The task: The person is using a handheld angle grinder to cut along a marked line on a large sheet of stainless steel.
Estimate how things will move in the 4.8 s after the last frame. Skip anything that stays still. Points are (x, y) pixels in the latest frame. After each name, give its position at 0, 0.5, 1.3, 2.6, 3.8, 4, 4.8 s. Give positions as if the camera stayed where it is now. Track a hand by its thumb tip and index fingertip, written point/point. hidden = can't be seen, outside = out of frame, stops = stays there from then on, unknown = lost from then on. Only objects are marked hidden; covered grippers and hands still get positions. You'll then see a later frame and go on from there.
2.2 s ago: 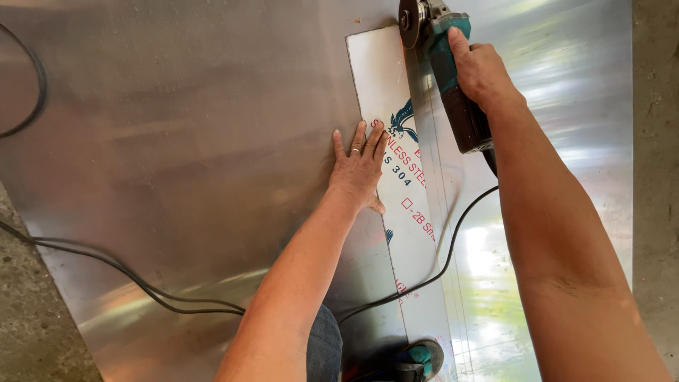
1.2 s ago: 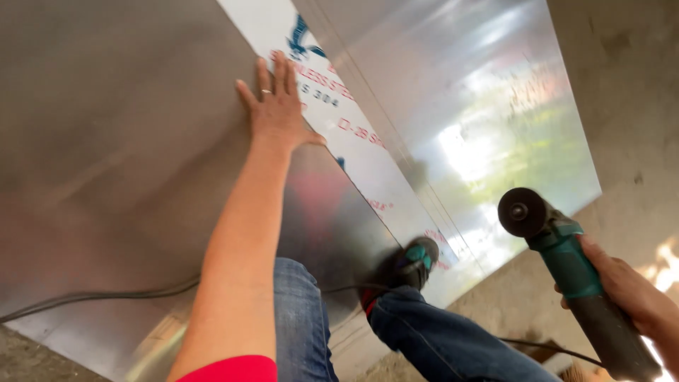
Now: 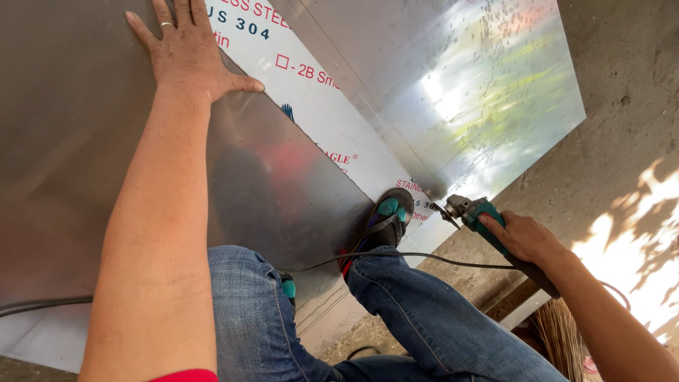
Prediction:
teal and black corded angle grinder: (499, 237) (485, 217) (409, 120) outside outside outside outside
long steel strip with white printed film: (300, 91) (300, 91) (300, 91) (300, 91) (300, 91) (300, 91) (246, 87)
left hand: (260, 96)/outside (265, 97)/outside (265, 106)/outside (263, 106)/outside (265, 115)/(193, 0) (261, 120)/(190, 10) (232, 114)/outside
right hand: (485, 217)/(504, 233) (474, 198)/(492, 212) (401, 96)/(421, 112) outside outside (412, 62)/(432, 34) (412, 237)/(412, 238)

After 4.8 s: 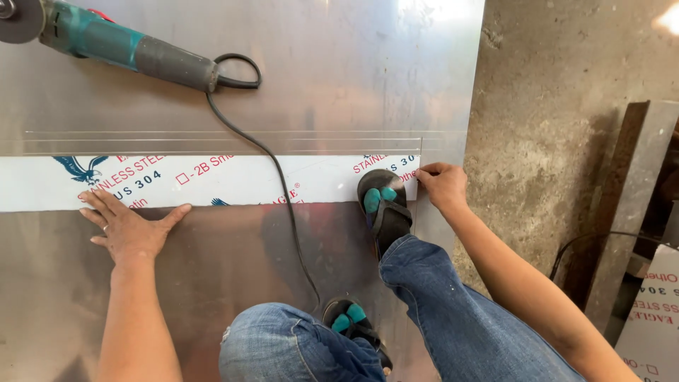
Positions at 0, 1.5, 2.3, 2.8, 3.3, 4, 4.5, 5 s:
long steel strip with white printed film: (202, 180) (220, 215) (225, 223) (228, 219) (229, 223) (239, 216) (240, 213) (217, 224)
left hand: (192, 211)/(95, 192) (190, 230)/(121, 235) (171, 231)/(133, 234) (172, 232)/(131, 231) (177, 232)/(135, 228) (174, 233)/(134, 231) (174, 231)/(132, 227) (167, 233)/(121, 229)
right hand: (419, 173)/(424, 173) (421, 210)/(423, 209) (426, 206)/(427, 205) (427, 205)/(429, 203) (428, 209)/(430, 206) (438, 205)/(440, 204) (440, 202)/(440, 202) (420, 209)/(422, 206)

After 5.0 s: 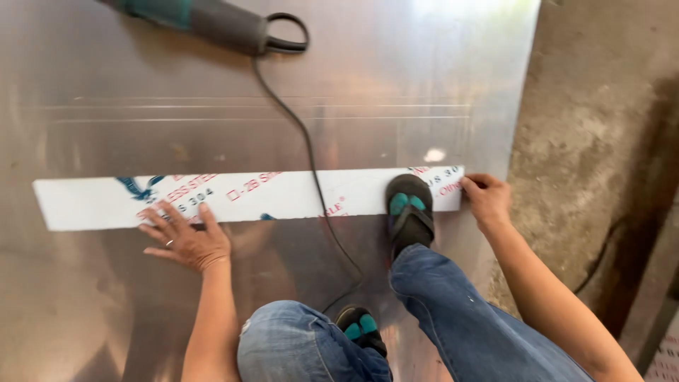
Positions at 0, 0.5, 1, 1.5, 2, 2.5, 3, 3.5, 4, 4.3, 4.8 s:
teal and black corded angle grinder: (164, 8) (164, 8) (164, 8) (164, 8) (164, 8) (164, 8) (164, 8) (164, 8) (163, 14) (159, 39) (332, 150)
long steel strip with white printed film: (253, 196) (254, 193) (268, 196) (268, 194) (270, 194) (267, 199) (253, 199) (256, 198) (265, 200) stops
left hand: (205, 204)/(159, 200) (207, 201)/(160, 199) (213, 208)/(167, 207) (211, 207)/(169, 205) (210, 210)/(169, 207) (212, 211)/(166, 206) (206, 206)/(161, 202) (207, 207)/(160, 205) (217, 209)/(174, 206) (216, 202)/(174, 197) (349, 209)/(320, 171)
right hand: (463, 179)/(465, 176) (463, 175)/(464, 174) (473, 179)/(473, 180) (475, 177)/(475, 178) (477, 178)/(477, 180) (473, 183)/(474, 183) (464, 179)/(464, 178) (468, 178)/(468, 178) (227, 51)/outside (198, 54)/(232, 56) (354, 146)/(345, 119)

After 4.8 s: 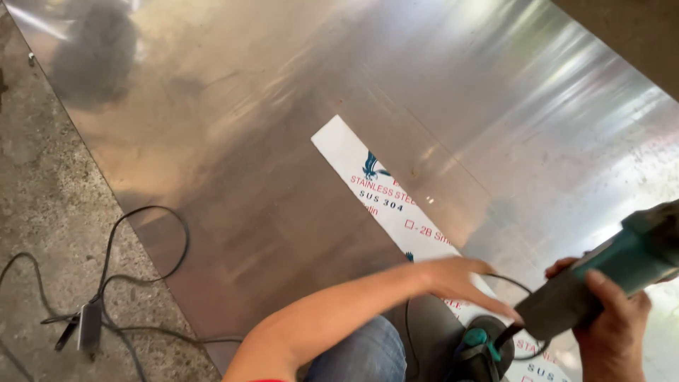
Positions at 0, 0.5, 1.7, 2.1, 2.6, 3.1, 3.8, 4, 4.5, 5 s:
teal and black corded angle grinder: (613, 271) (671, 327) hidden outside outside outside outside (606, 375) (529, 294) (471, 233)
left hand: (497, 309)/(479, 266) outside/(596, 362) (370, 277)/(358, 265) (388, 231)/(362, 177) (385, 237)/(361, 177) (385, 237)/(359, 177) (388, 239)/(360, 180) stops
right hand: (587, 280)/(578, 261) outside unknown

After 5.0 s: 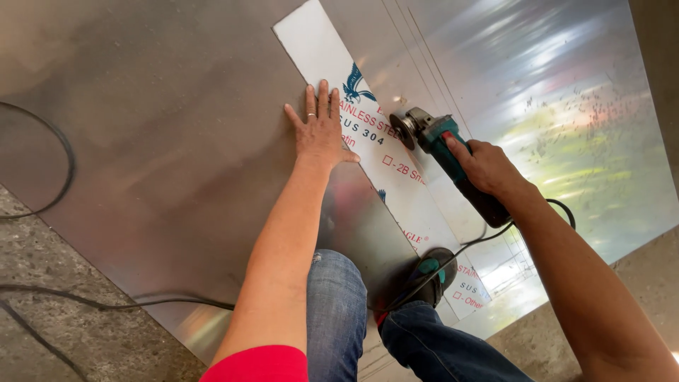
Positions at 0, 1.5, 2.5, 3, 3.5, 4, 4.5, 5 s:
teal and black corded angle grinder: (454, 161) (382, 26) (408, 86) (454, 166) (600, 353) (545, 347) (549, 342) (538, 328)
left hand: (358, 165)/(333, 88) (352, 167)/(328, 89) (347, 159)/(323, 82) stops
right hand: (450, 140)/(464, 161) outside/(394, 22) (404, 56)/(422, 79) (451, 147)/(464, 164) (606, 322)/(601, 339) (547, 319)/(554, 346) (548, 328)/(547, 339) (554, 301)/(530, 319)

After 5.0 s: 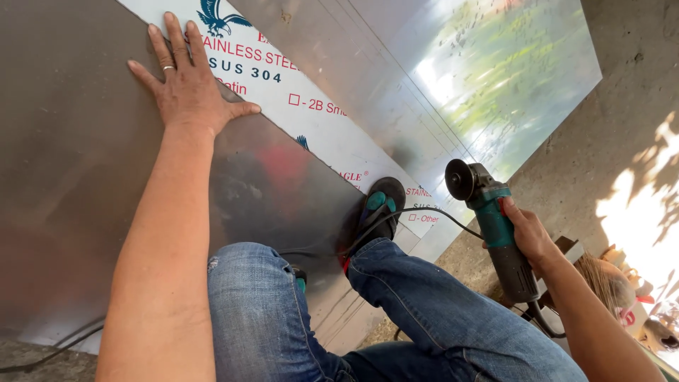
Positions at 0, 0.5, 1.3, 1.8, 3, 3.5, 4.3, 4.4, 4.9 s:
teal and black corded angle grinder: (496, 228) (510, 233) (507, 234) (507, 229) (459, 181) (440, 161) (396, 119) (390, 115) (362, 86)
left hand: (259, 116)/(186, 22) (259, 117)/(188, 21) (259, 119)/(187, 23) (261, 119)/(187, 25) (262, 122)/(189, 30) (264, 125)/(190, 32) (259, 127)/(185, 35) (258, 128)/(186, 36) (253, 129)/(182, 38)
right hand: (507, 199)/(488, 221) (492, 235)/(507, 235) (491, 237)/(510, 235) (490, 235)/(505, 228) (444, 191)/(457, 181) (422, 169)/(435, 158) (376, 129)/(392, 120) (370, 125)/(388, 116) (339, 97)/(358, 87)

